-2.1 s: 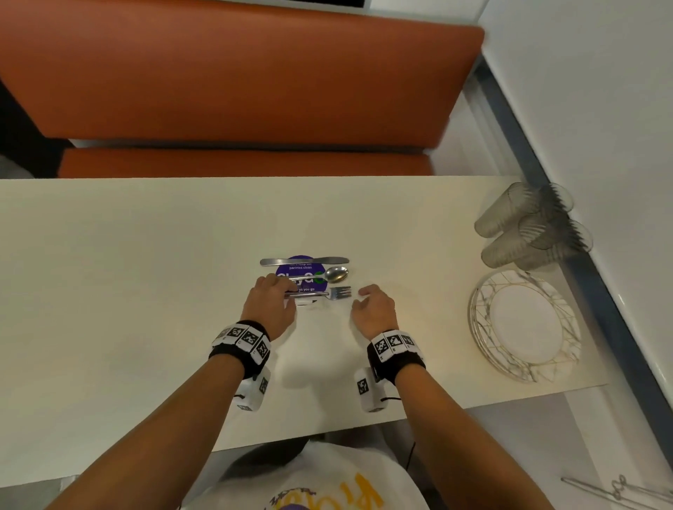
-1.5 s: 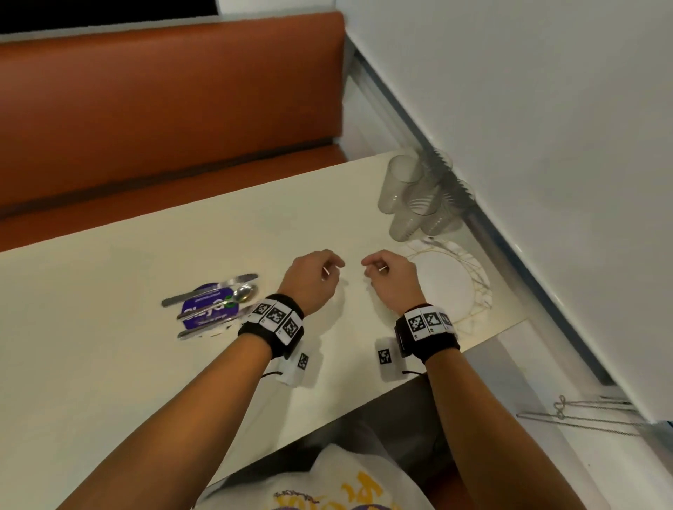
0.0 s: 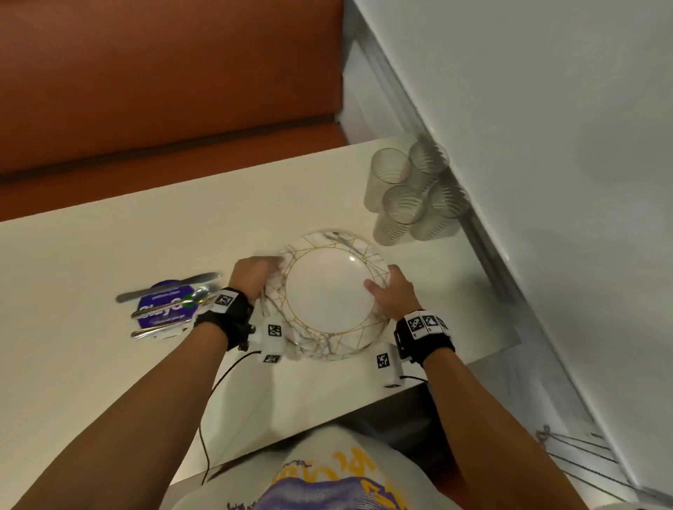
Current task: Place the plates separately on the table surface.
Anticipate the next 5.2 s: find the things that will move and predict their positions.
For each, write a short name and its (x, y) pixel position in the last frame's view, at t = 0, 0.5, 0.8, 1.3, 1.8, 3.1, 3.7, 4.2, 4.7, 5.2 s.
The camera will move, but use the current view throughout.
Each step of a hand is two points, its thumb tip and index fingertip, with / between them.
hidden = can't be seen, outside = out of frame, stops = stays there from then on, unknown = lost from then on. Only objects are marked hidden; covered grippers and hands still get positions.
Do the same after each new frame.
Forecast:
white marble-patterned plate: (328, 291) (212, 265) (167, 251) (248, 203) (272, 217) (264, 215) stops
white marble-patterned plate: hidden (193, 309) (124, 299) (76, 294) (110, 293) (152, 305) (303, 315) (310, 348) (310, 352) (292, 360)
white marble-patterned plate: hidden hidden hidden hidden hidden hidden (115, 354) (117, 362) (118, 361) (87, 378)
left hand: (282, 258)/(279, 265) (127, 286)/(120, 291) (46, 294)/(41, 290) outside (25, 309)/(17, 314) (52, 307)/(69, 325) (19, 357)/(41, 362) (19, 366)/(48, 370) (29, 362)/(56, 374) outside/(36, 364)
right hand: (366, 281)/(384, 271) (249, 255)/(278, 240) (216, 226)/(218, 222) (284, 215)/(292, 199) (307, 229)/(316, 229) (191, 265)/(204, 239) (345, 325)/(358, 317) (350, 370)/(364, 366) (350, 379)/(373, 369) (154, 345)/(185, 334)

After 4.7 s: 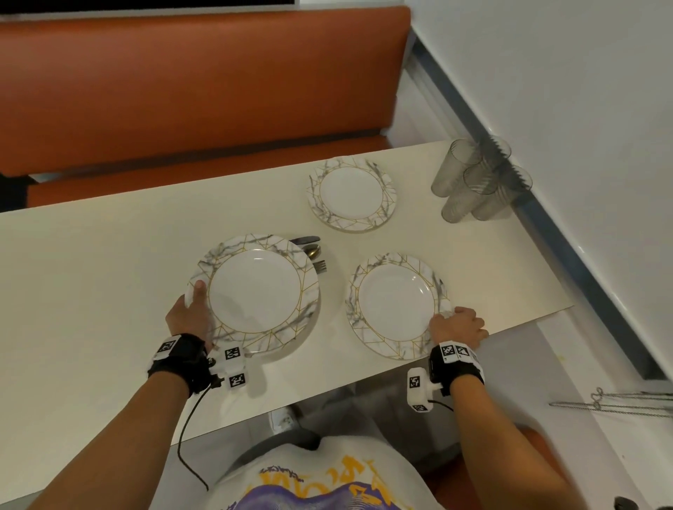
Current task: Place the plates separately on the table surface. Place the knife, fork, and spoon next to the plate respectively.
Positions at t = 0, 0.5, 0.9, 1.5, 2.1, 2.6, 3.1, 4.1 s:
white marble-patterned plate: (254, 291) (256, 288) (246, 247) (191, 222) (171, 227) stops
white marble-patterned plate: hidden hidden (201, 297) (156, 330) (164, 331) (179, 329) (187, 363) (186, 371)
left hand: (200, 279)/(208, 297) (191, 261)/(197, 286) (126, 288)/(156, 309) (75, 347)/(105, 355) (80, 343)/(105, 347) (97, 332)/(120, 343) (131, 362)/(120, 360) (191, 304)/(197, 296)
right hand: (438, 321)/(455, 315) (303, 268)/(317, 267) (286, 221)/(298, 211) (225, 210)/(237, 205) (211, 217)/(226, 209) (214, 283)/(214, 274) (233, 330)/(232, 309) (286, 276)/(278, 276)

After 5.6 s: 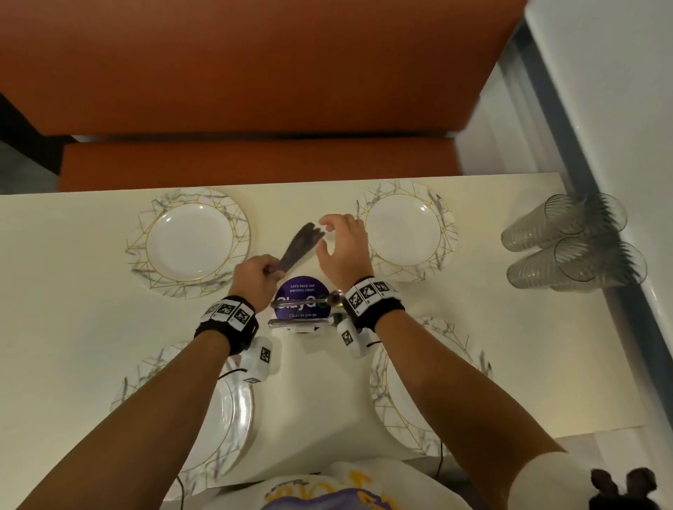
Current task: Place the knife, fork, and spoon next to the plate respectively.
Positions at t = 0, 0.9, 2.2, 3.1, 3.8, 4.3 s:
silver table knife: hidden (273, 364) (264, 416) (266, 409) stops
silver table knife: hidden hidden hidden (277, 402) (527, 374) (521, 383)
silver table knife: (296, 250) (213, 333) (201, 373) (277, 371) (405, 348) (416, 341)
left hand: (279, 272)/(279, 269) (221, 343)/(222, 337) (209, 379)/(210, 373) (284, 380)/(286, 374) (408, 351)/(411, 348) (420, 346)/(417, 341)
right hand: (322, 241)/(322, 222) (279, 352)/(279, 359) (261, 427)/(262, 378) (290, 360)/(291, 362) (522, 356)/(513, 351) (509, 367)/(512, 367)

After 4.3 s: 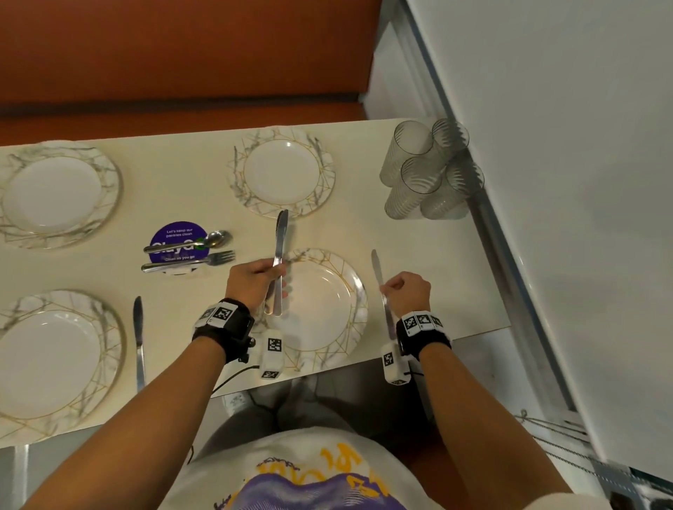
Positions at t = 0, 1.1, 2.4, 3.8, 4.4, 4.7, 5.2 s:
silver table knife: hidden hidden (71, 248) (215, 182) (218, 182) (218, 178) (216, 177)
silver table knife: (278, 262) (273, 267) (101, 269) (291, 218) (290, 216) (288, 216) (272, 208)
left hand: (285, 268)/(284, 265) (275, 271)/(280, 265) (51, 238)/(67, 238) (215, 177)/(212, 174) (221, 194)/(215, 168) (220, 189)/(216, 163) (207, 188)/(207, 162)
right hand: (386, 288)/(388, 288) (372, 275)/(367, 255) (126, 279)/(119, 270) (296, 231)/(295, 228) (295, 229)/(295, 225) (294, 229)/(293, 224) (278, 223)/(276, 219)

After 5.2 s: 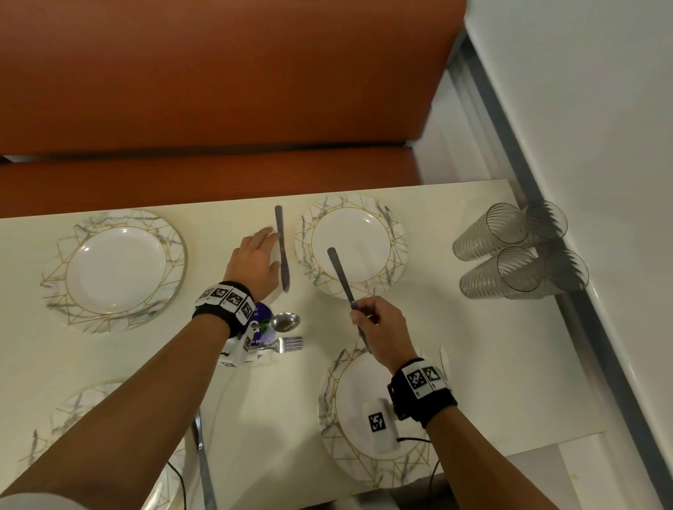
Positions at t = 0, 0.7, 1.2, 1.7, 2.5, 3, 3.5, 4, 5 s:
silver table knife: (349, 297) (151, 321) (22, 312) (43, 314) (35, 284) stops
bunch of silver spoons: (272, 323) (272, 323) (272, 323) (272, 323) (272, 323) (272, 323) (272, 323) (272, 323) (237, 278)
left hand: (275, 265)/(275, 236) (143, 314)/(136, 298) (7, 308)/(8, 292) (31, 305)/(26, 297) (28, 308)/(37, 280) (24, 303)/(38, 276) (25, 301)/(32, 275) (88, 307)/(99, 292) (216, 292)/(232, 294)
right hand: (356, 314)/(354, 310) (159, 341)/(162, 336) (126, 353)/(112, 352) (148, 353)/(136, 353) (165, 365)/(153, 363) (172, 365)/(158, 362) (174, 366)/(161, 364) (228, 336)/(220, 333) (255, 261)/(257, 263)

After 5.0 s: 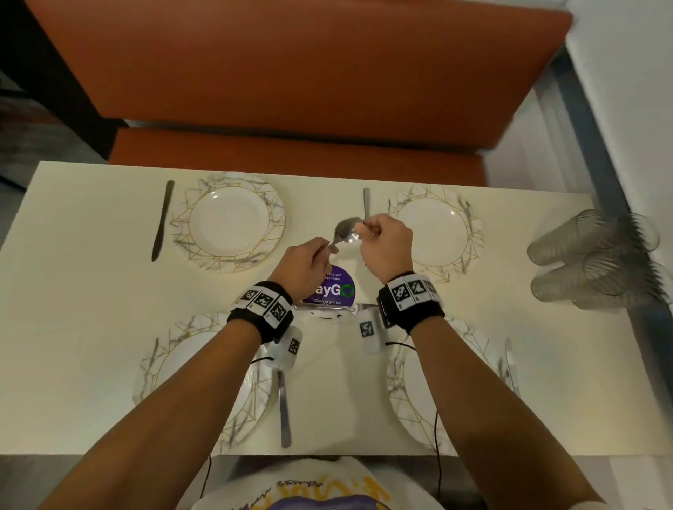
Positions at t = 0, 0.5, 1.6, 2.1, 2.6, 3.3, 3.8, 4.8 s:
silver spoon: hidden hidden hidden (267, 322) (298, 385) stops
bunch of silver spoons: (335, 241) (260, 284) (237, 323) (259, 328) (246, 338) (248, 336) (275, 339) (447, 341)
left hand: (325, 247)/(335, 252) (255, 292)/(267, 297) (231, 333)/(242, 334) (266, 337)/(269, 332) (250, 346)/(254, 339) (252, 343)/(256, 335) (284, 348)/(281, 346) (458, 349)/(453, 345)
right hand: (361, 225)/(362, 228) (296, 307)/(298, 288) (275, 382)/(290, 339) (272, 306)/(280, 298) (309, 367)/(307, 359) (305, 368)/(313, 363) (296, 337)/(298, 335) (540, 375)/(537, 371)

